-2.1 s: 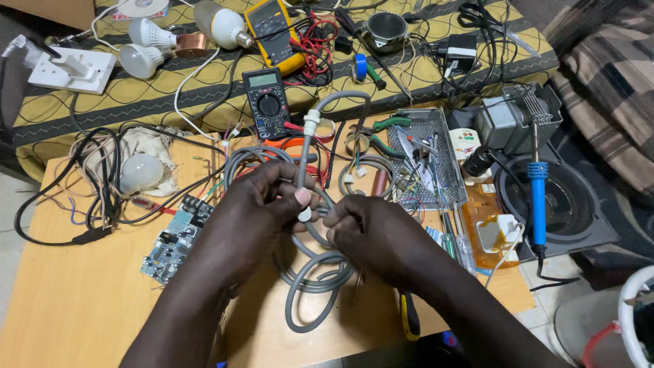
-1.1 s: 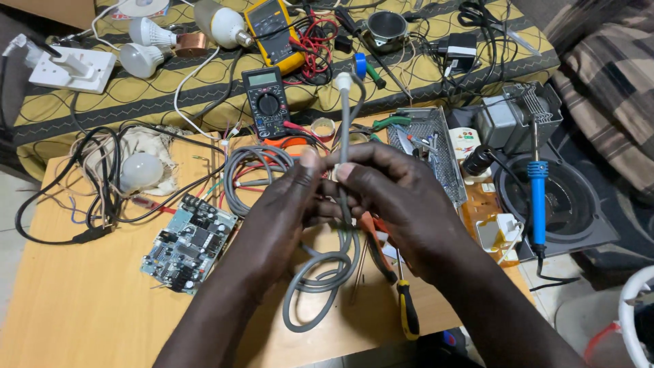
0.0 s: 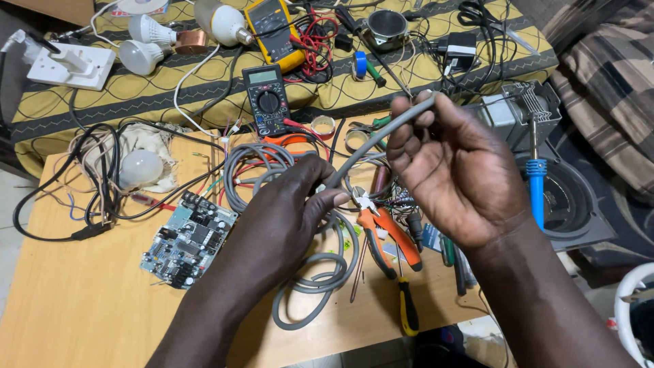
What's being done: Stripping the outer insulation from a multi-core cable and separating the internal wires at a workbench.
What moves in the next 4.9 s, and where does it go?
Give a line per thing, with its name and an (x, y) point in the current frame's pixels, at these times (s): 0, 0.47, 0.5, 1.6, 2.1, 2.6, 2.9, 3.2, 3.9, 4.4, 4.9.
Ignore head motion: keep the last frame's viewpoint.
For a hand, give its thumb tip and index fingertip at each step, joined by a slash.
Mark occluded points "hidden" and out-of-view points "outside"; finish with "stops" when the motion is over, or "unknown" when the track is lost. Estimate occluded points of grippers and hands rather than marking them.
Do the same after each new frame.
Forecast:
long grey multi-core cable: (340, 204) (344, 179) (344, 179) (351, 190) (353, 190) (353, 198) (348, 192) (351, 192) (325, 192) (324, 196) (322, 201)
white plastic cable grommet: (396, 82) (388, 65) (386, 65) hidden hidden hidden hidden hidden hidden hidden hidden
left hand: (346, 193)/(336, 199) (307, 192)/(311, 186) (302, 191)/(309, 183) (365, 191)/(374, 210) (337, 218)/(345, 224) (333, 222)/(338, 210) (321, 211)/(314, 225) (330, 189)/(329, 223) (342, 205)/(328, 223) (334, 199)/(340, 211) (298, 165)/(316, 176)
right hand: (438, 100)/(432, 105) (436, 104)/(424, 114) (436, 104)/(423, 115) (353, 166)/(356, 190) (431, 107)/(400, 94) (371, 154)/(369, 167) (422, 125)/(415, 133) (356, 179)/(346, 191) (377, 132)/(345, 147) (353, 153)/(341, 156) (350, 186)/(355, 177)

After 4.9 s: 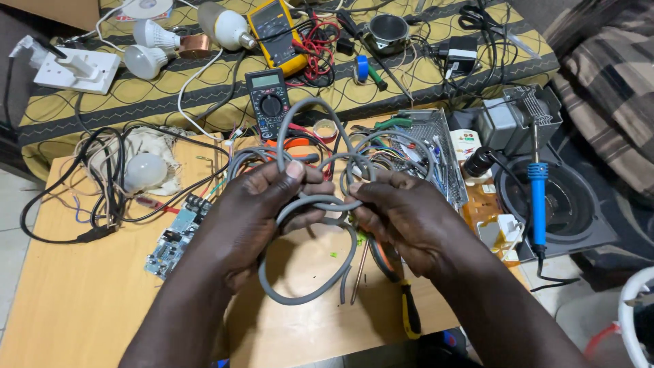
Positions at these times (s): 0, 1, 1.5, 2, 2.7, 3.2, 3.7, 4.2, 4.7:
long grey multi-core cable: (325, 202) (330, 215) (325, 210) (355, 167) (355, 187) (359, 189) (329, 184) (334, 162) (335, 161)
left hand: (301, 166)/(319, 177) (255, 141)/(282, 165) (324, 171)/(352, 162) (340, 199)/(324, 218) (346, 213)/(326, 223) (321, 205)/(305, 214) (314, 199)/(299, 200) (300, 183)/(289, 197) (294, 172)/(284, 192)
right hand: (353, 188)/(358, 179) (360, 249)/(326, 230) (323, 174)/(305, 171) (455, 97)/(440, 90) (375, 136)/(346, 163) (447, 111)/(430, 130) (345, 173)/(342, 167) (353, 158)/(341, 156) (377, 136)/(367, 134)

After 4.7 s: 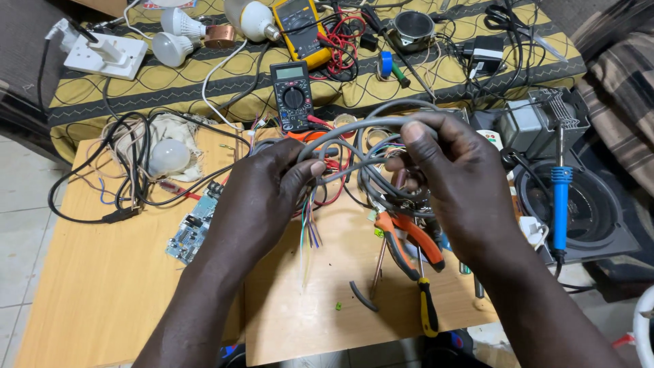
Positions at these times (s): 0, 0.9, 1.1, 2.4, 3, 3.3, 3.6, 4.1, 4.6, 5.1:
long grey multi-core cable: (363, 153) (360, 133) (359, 162) (368, 110) (385, 119) (380, 163) (451, 194) (397, 170) (373, 179) (367, 185)
white plastic cable grommet: hidden hidden hidden hidden hidden hidden hidden (448, 215) (416, 215) (382, 214)
left hand: (320, 162)/(310, 182) (338, 151)/(337, 185) (358, 177)/(355, 200) (282, 157)/(295, 166) (330, 158)/(327, 191) (341, 218)/(333, 228) (277, 218)/(286, 228) (298, 172)/(317, 168) (310, 197)/(302, 208) (298, 225)/(298, 235)
right hand: (408, 129)/(396, 127) (383, 140)/(343, 162) (381, 137)/(350, 152) (477, 129)/(449, 126) (374, 159)/(371, 105) (406, 128)/(399, 114) (501, 95)/(494, 75) (308, 252)/(302, 254) (437, 171)/(440, 180) (440, 179)/(442, 184)

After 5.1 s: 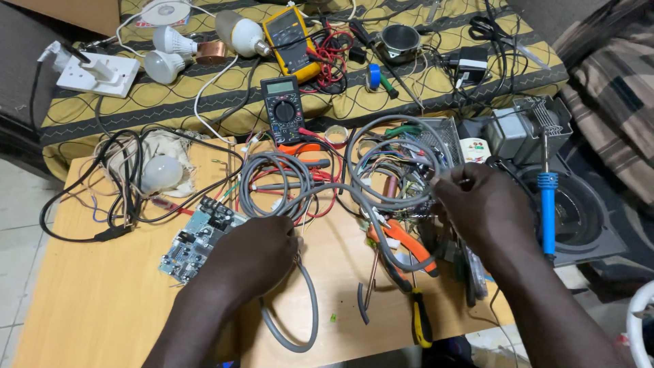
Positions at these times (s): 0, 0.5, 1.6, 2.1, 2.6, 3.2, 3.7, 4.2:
long grey multi-core cable: (358, 196) (345, 197) (333, 191) (313, 207) (336, 199) (347, 178) (370, 220) (362, 222)
white plastic cable grommet: (372, 226) (338, 227) (317, 213) (341, 218) (381, 176) (433, 147) (369, 184) (352, 188)
left hand: (291, 238)/(292, 247) (317, 161)/(342, 200) (287, 154)/(304, 186) (189, 125)/(214, 151) (287, 157)/(311, 160) (276, 213)/(281, 208) (372, 191)/(359, 178) (365, 194)/(355, 191)
right hand: (429, 188)/(431, 194) (332, 240)/(321, 212) (307, 235)/(298, 195) (332, 225)/(332, 222) (379, 176)/(382, 168) (451, 141)/(443, 127) (382, 163)/(360, 168) (401, 148)/(386, 156)

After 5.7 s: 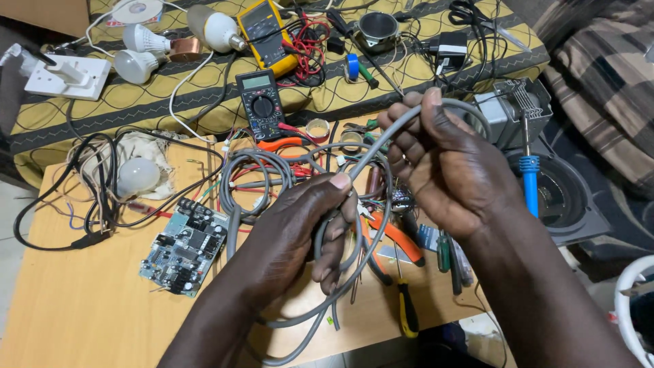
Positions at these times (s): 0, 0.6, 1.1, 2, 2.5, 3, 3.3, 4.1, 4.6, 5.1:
long grey multi-core cable: (356, 194) (341, 167) (362, 175) (347, 190) (342, 176) (333, 165) (340, 170) (343, 160) (301, 207) (318, 161)
white plastic cable grommet: hidden hidden (332, 192) (322, 197) (313, 206) (309, 200) (314, 200) (305, 183) (303, 181) (300, 178)
left hand: (345, 176)/(354, 217) (330, 176)/(338, 210) (341, 198)/(339, 194) (328, 207)/(317, 197) (323, 208)/(306, 212) (316, 205)/(307, 198) (327, 199)/(309, 213) (325, 181)/(310, 197) (252, 133)/(276, 150) (330, 175)/(346, 161)
right hand: (429, 95)/(410, 100) (346, 147)/(346, 166) (425, 97)/(405, 96) (339, 151)/(334, 140) (374, 119)/(353, 118) (310, 170)/(304, 194) (356, 130)/(336, 142) (450, 78)/(426, 85) (310, 170)/(304, 192) (333, 136)/(292, 144)

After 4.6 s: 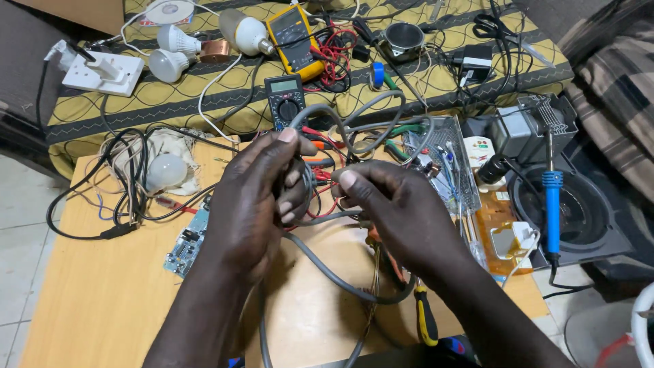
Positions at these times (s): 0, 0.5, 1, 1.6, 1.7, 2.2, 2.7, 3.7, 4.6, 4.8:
long grey multi-core cable: (332, 210) (355, 166) (379, 179) (373, 175) (379, 176) (376, 172) (381, 196) (364, 142) (388, 183) (388, 176)
white plastic cable grommet: (336, 184) (336, 182) (328, 210) (345, 199) (333, 203) (346, 187) (337, 202) (249, 148) (354, 201) hidden
left hand: (291, 136)/(312, 153) (367, 180)/(379, 168) (345, 213)/(323, 221) (360, 205)/(338, 209) (344, 208)/(329, 209) (357, 195)/(346, 178) (349, 210)/(327, 209) (273, 122)/(276, 147) (369, 210)/(359, 205) (339, 209)/(327, 212)
right hand: (343, 175)/(334, 195) (376, 144)/(328, 148) (496, 101)/(464, 115) (385, 148)/(358, 167) (436, 126)/(405, 138) (384, 148)/(347, 162) (355, 202)/(356, 244) (410, 158)/(401, 203) (449, 129)/(416, 147) (541, 96)/(525, 110)

